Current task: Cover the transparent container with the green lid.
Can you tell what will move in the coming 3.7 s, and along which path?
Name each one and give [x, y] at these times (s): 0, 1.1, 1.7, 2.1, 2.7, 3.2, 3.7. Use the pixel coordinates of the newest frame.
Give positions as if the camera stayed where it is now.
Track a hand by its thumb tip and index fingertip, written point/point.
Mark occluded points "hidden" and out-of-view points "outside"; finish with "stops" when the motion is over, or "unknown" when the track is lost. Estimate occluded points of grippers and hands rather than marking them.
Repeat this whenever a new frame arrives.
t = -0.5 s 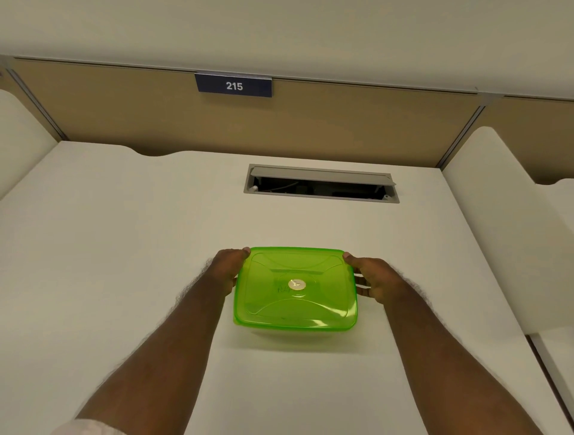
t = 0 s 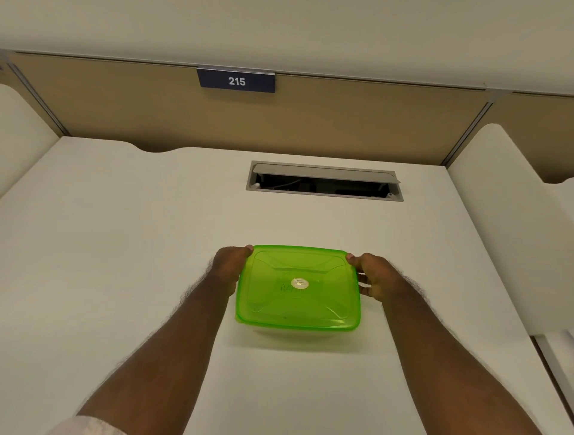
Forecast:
green plastic lid: [299, 286] [302, 287] [301, 287] [301, 287] [324, 277] [388, 250] [402, 245]
transparent plastic container: [298, 304] [298, 304] [298, 304] [301, 303] [323, 293] [386, 265] [399, 261]
left hand: [250, 245]/[249, 252] [247, 316]/[246, 318] [249, 311]/[244, 324] [304, 324]/[308, 338] [316, 312]/[312, 322] [360, 264]/[351, 261] [370, 257]/[361, 248]
right hand: [346, 257]/[346, 262] [354, 318]/[354, 318] [360, 276]/[362, 278] [337, 244]/[341, 258] [378, 258]/[374, 268] [436, 279]/[430, 282] [443, 277]/[437, 281]

